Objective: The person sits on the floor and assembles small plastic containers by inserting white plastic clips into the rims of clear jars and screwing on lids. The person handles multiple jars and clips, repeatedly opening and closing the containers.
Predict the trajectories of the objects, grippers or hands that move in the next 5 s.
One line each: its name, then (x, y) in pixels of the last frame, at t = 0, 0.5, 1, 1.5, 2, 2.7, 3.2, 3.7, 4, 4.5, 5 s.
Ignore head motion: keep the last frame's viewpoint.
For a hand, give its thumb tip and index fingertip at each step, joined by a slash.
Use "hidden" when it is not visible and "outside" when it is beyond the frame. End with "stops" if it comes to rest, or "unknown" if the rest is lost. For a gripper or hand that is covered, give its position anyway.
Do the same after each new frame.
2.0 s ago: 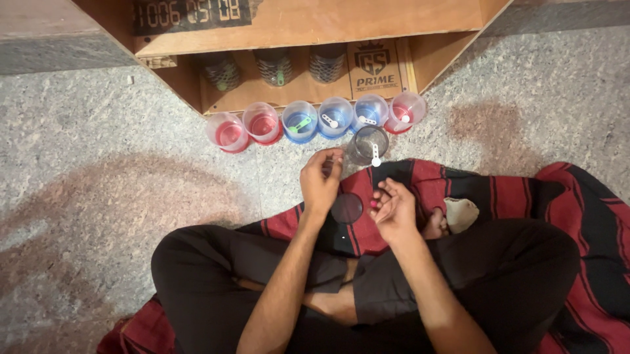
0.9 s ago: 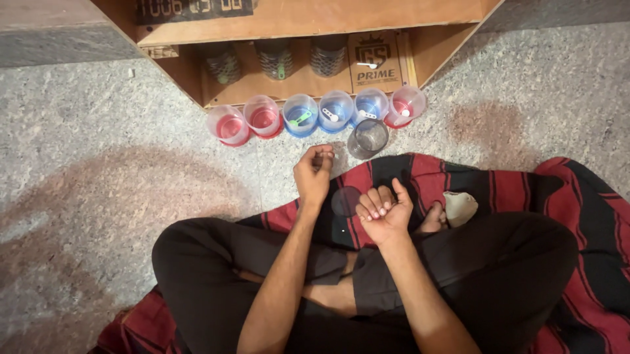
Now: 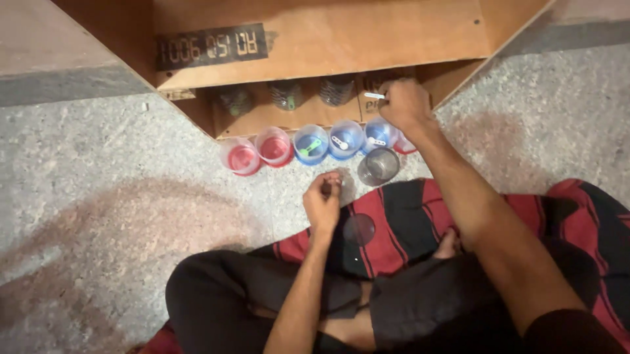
small white plastic spoon-shaped clip: (375, 95) (375, 111) (399, 196) (398, 201) (389, 195) (371, 188) (371, 189) (376, 202) (376, 208) (374, 213) (368, 209)
left hand: (335, 180)/(336, 174) (330, 180)/(329, 170) (344, 197)/(342, 189) (348, 202)/(345, 195) (363, 204)/(360, 192) (363, 199)/(361, 186) (364, 198)/(363, 188) (377, 212)/(367, 206) (379, 213)/(366, 206) (381, 223)/(379, 208) (376, 218)/(371, 203)
right hand: (385, 102)/(381, 93) (385, 122)/(385, 111) (403, 210)/(404, 208) (413, 194)/(407, 203) (417, 192)/(394, 198) (409, 193)/(391, 200) (413, 196)/(398, 203) (423, 190)/(400, 208) (426, 192)/(403, 210) (430, 189)/(406, 204) (433, 190)/(398, 194)

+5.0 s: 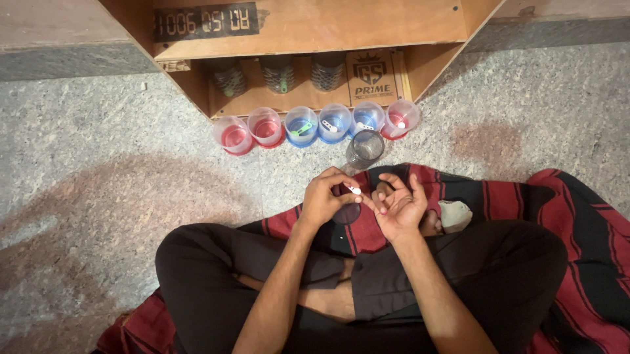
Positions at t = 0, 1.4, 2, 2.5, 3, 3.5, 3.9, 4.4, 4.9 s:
round dark grey lid: (348, 211) (348, 211) (348, 211) (348, 211) (348, 211) (352, 205) (348, 187) (327, 162) (318, 162)
small white plastic spoon-shaped clip: (353, 190) (353, 201) (352, 203) (358, 195) (368, 183) (387, 171) (397, 166) (398, 164) (381, 163)
left hand: (361, 200)/(356, 185) (352, 209)/(354, 198) (349, 209)/(353, 195) (337, 191)/(343, 185) (352, 209)/(350, 197) (357, 231)/(362, 188) (362, 204)/(350, 174) (324, 167)/(321, 150) (317, 166)/(316, 150)
right hand: (416, 175)/(383, 178) (354, 202)/(353, 210) (349, 206)/(349, 214) (358, 196)/(354, 202) (366, 181)/(360, 189) (386, 169)/(378, 176) (396, 164)/(390, 176) (364, 170)/(394, 166) (354, 168)/(378, 161)

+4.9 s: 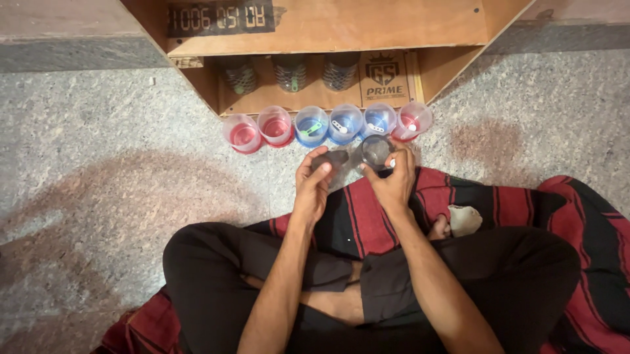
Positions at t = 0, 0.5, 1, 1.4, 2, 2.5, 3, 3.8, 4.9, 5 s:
clear grey textured jar: (373, 155) (341, 168) (342, 176) (353, 182) (345, 178) (346, 177) (343, 175) stops
round dark grey lid: (331, 160) (320, 147) (328, 149) (341, 156) (335, 152) (332, 150) (330, 149) (325, 147) (343, 160) (344, 160)
small white plastic spoon-shaped clip: (392, 163) (381, 169) (399, 168) (387, 166) (366, 169) (371, 169) (369, 169) (364, 163) (368, 156) (366, 157)
left hand: (327, 164)/(326, 147) (304, 155)/(324, 149) (312, 156)/(330, 151) (325, 159)/(343, 157) (319, 158)/(333, 153) (318, 157)/(325, 155) (314, 156)/(326, 151) (308, 154)/(326, 148) (350, 182)/(328, 164) (352, 182)/(330, 164)
right hand: (363, 167)/(389, 161) (352, 178)/(372, 170) (409, 160)/(400, 159) (391, 158)/(383, 151) (363, 166)/(363, 155) (366, 165)/(372, 154) (364, 168)/(369, 155) (335, 194)/(349, 153) (340, 189)/(353, 152) (340, 189)/(352, 152)

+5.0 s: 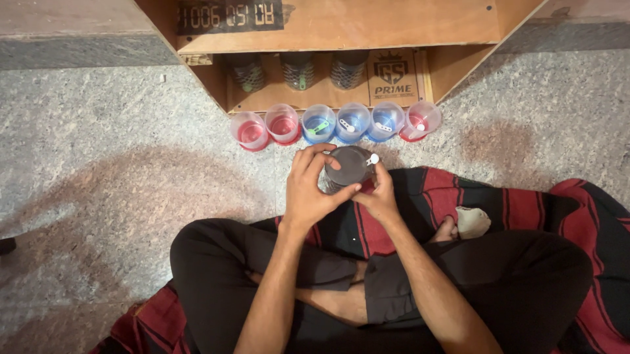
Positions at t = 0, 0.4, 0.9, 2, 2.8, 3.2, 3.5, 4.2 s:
clear grey textured jar: (348, 175) (347, 175) (345, 176) (351, 179) (359, 198) (362, 193) (391, 179) (391, 179)
round dark grey lid: (345, 165) (346, 167) (340, 170) (327, 173) (330, 160) (337, 154) (372, 133) (382, 133)
small white plastic spoon-shaped clip: (372, 159) (369, 161) (361, 165) (339, 152) (335, 140) (334, 138) (335, 140) (338, 144)
left hand: (357, 186)/(334, 167) (356, 189)/(333, 170) (353, 191)/(337, 148) (341, 188)/(333, 151) (328, 172)/(315, 137) (337, 166)/(329, 140) (335, 159)/(332, 149) (358, 172)/(337, 150)
right hand: (345, 192)/(357, 154) (341, 194)/(355, 155) (341, 195)/(351, 159) (344, 201)/(350, 156) (377, 220)/(349, 184) (377, 210)/(353, 172) (405, 192)/(385, 153) (404, 192)/(387, 151)

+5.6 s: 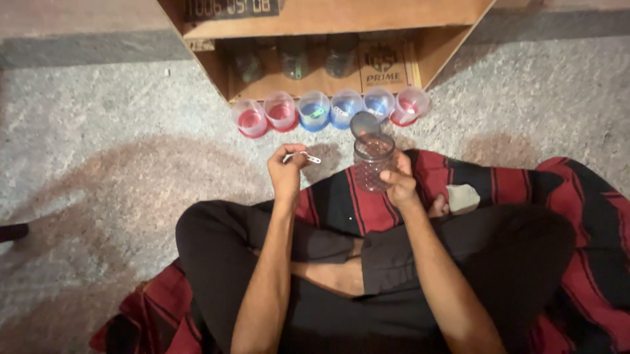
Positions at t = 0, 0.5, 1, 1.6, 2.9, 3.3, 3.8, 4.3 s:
clear grey textured jar: (374, 162) (372, 163) (372, 174) (362, 162) (362, 165) stops
round dark grey lid: (365, 125) (364, 127) (361, 138) (352, 126) (353, 129) stops
small white plastic spoon-shaped clip: (310, 157) (306, 152) (302, 154) (318, 150) (317, 144) (316, 143) (316, 142) (313, 139)
left hand: (302, 155)/(304, 150) (305, 150)/(307, 144) (303, 153)/(310, 145) (319, 149)/(326, 148) (317, 141)/(324, 140) (316, 141)/(323, 140) stops
right hand: (387, 176)/(374, 145) (382, 175)/(370, 144) (383, 189)/(366, 154) (369, 178)/(356, 147) stops

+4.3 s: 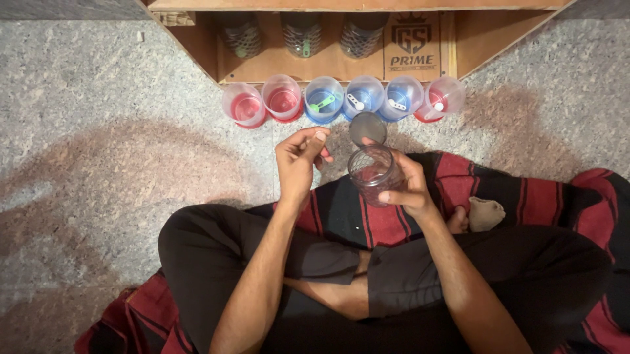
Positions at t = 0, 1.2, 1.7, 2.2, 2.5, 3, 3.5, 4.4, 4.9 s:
round dark grey lid: (367, 130) (364, 133) (364, 133) (363, 133) (362, 135) (360, 135) stops
small white plastic spoon-shaped clip: (321, 136) (322, 135) (312, 132) (308, 130) (307, 129) (311, 131) (315, 131) (317, 131) (320, 133)
left hand: (322, 134)/(330, 134) (321, 134)/(328, 133) (310, 133)/(319, 135) (302, 129)/(313, 132) (303, 127)/(313, 130) (308, 132)/(318, 135) (312, 131)/(320, 138) (316, 130)/(324, 135) (320, 132)/(326, 136)
right hand: (386, 197)/(371, 148) (382, 199)/(367, 150) (382, 200)/(367, 148) (382, 200)/(366, 151) (382, 201)/(365, 153) (379, 200)/(363, 153) (379, 201)/(362, 153) stops

